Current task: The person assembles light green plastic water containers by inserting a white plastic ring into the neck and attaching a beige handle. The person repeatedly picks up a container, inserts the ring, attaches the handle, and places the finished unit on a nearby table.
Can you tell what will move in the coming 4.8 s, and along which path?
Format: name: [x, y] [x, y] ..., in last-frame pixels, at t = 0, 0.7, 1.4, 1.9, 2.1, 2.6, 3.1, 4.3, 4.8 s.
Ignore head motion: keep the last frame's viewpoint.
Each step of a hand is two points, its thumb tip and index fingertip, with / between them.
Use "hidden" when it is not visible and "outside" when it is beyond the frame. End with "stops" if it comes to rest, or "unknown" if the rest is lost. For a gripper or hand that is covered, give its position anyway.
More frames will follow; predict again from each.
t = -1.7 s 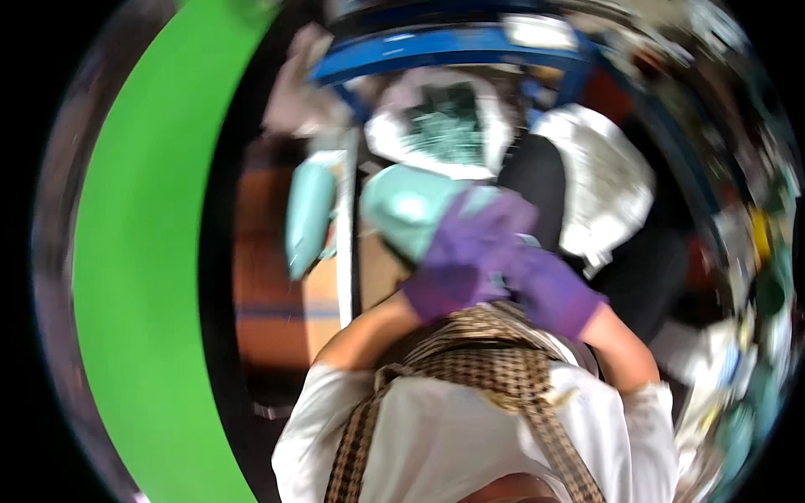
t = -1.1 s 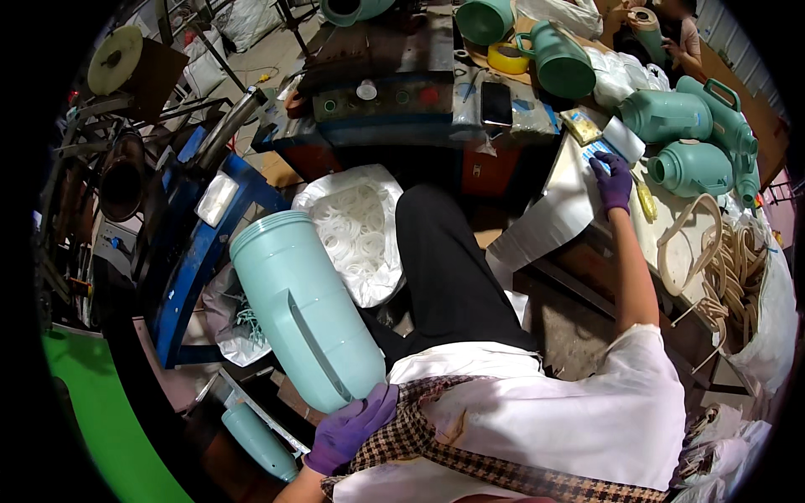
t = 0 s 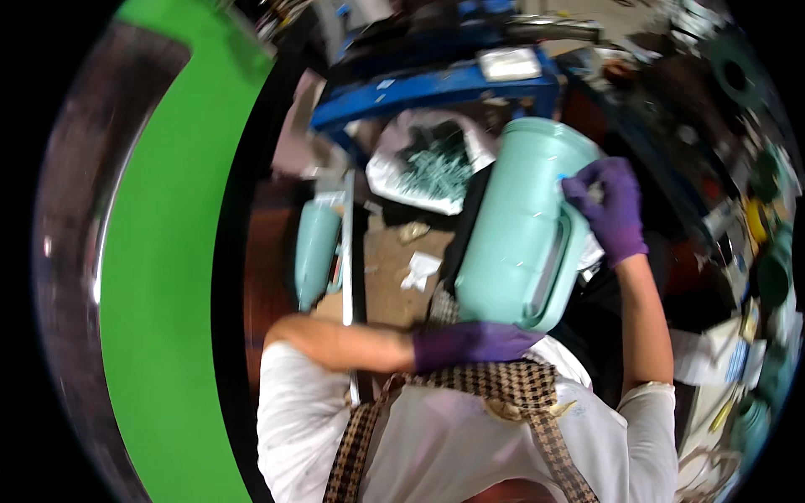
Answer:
light green plastic container: [526, 226] [410, 129] outside outside stops
light green plastic container with logo: [733, 69] [733, 69] [733, 69] [752, 71] [757, 116] [593, 239] [570, 262] [580, 257] [566, 254]
beige plastic handle: [708, 473] [708, 473] [708, 473] [708, 473] [708, 473] [708, 473] [701, 471] [616, 115] [589, 106]
yellow-handled knife: [722, 415] [722, 415] [722, 415] [722, 415] [722, 415] [719, 386] [723, 413] stops
small blue sticker: [562, 181] [420, 51] hidden hidden hidden hidden hidden hidden hidden
left hand: [517, 360]/[537, 348] [381, 234]/[339, 189] [424, 3]/outside [572, 228]/[619, 227] [606, 226]/[657, 207] [599, 104]/[587, 93] [596, 136]/[597, 135] [545, 120]/[577, 136] [486, 94]/[566, 126]
right hand: [572, 184]/[585, 174] [621, 190]/[626, 173] [588, 205]/[595, 184] [728, 88]/[734, 91] [708, 167]/[716, 169] [737, 404]/[755, 400] [661, 492]/[676, 482] [644, 156]/[626, 134] [628, 145]/[616, 119]

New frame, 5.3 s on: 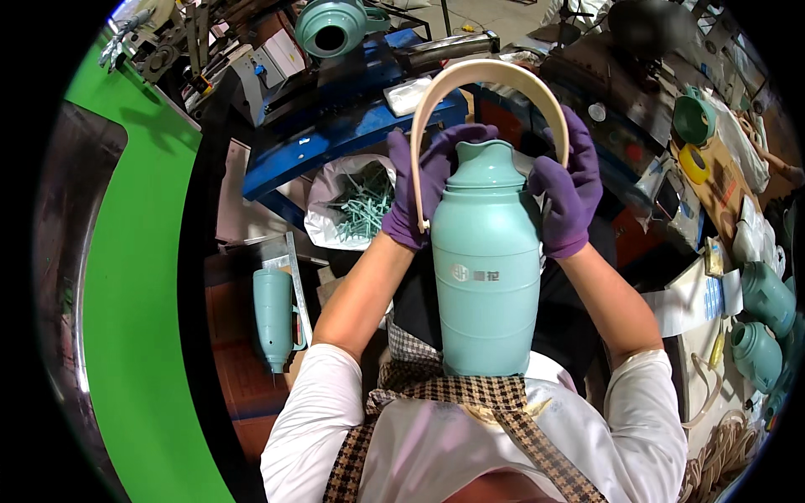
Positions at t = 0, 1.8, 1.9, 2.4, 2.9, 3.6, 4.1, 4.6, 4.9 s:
light green plastic container with logo: [487, 264] hidden hidden hidden hidden [741, 190] stops
light green plastic container: [274, 317] [274, 317] [243, 315] [217, 319] [371, 285] [419, 282] [461, 297] [371, 245] [369, 239]
yellow-handled knife: [717, 348] [717, 348] [717, 348] [717, 348] [717, 348] [717, 348] [721, 335] [534, 295] [474, 315]
left hand: [386, 128]/[485, 124] [286, 351]/[294, 349] [274, 363]/[287, 361] [264, 320]/[247, 314] [422, 323]/[399, 272] [414, 309]/[390, 254] [389, 305]/[364, 256] [436, 284]/[417, 250] [442, 293]/[432, 268]
right hand: [548, 163]/[561, 114] [699, 201]/[702, 182] [686, 205]/[689, 184] [566, 237]/[557, 222] [417, 328]/[402, 309] [474, 332]/[461, 306] [714, 349]/[727, 342] [549, 306]/[541, 281] [456, 304]/[467, 320]

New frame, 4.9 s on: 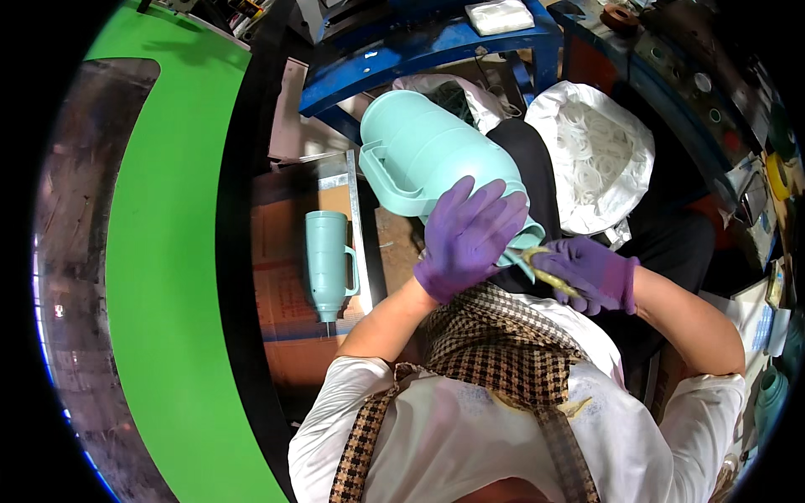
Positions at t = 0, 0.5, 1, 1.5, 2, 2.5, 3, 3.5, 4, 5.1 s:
light green plastic container: [440, 163] [428, 124] [344, 171] [435, 208] [430, 196] [448, 186] [540, 179] [534, 180] [540, 184] [551, 182]
yellow-handled knife: [548, 272] [540, 195] [579, 152] [585, 155] [591, 157] [591, 157] [591, 157] [591, 157] [591, 157] hidden
white plastic ring: hidden hidden hidden [569, 164] [504, 220] hidden hidden hidden hidden hidden
small blue sticker: hidden hidden hidden hidden hidden hidden [763, 322] [760, 323] [775, 275] hidden
left hand: [518, 240]/[513, 208] [459, 149]/[418, 106] [367, 219]/[295, 185] [465, 233]/[440, 176] [513, 226]/[509, 181] [533, 249]/[540, 203] [499, 307]/[529, 315] [498, 323]/[524, 315] [533, 324]/[554, 318] [521, 319]/[546, 301]
right hand: [533, 256]/[540, 276] [549, 218]/[534, 193] [569, 170]/[573, 164] [562, 186]/[569, 180] [506, 234]/[491, 223] [521, 262]/[511, 244] [759, 317]/[764, 318] [758, 324]/[761, 326] [765, 282]/[769, 272] [585, 114]/[586, 80]

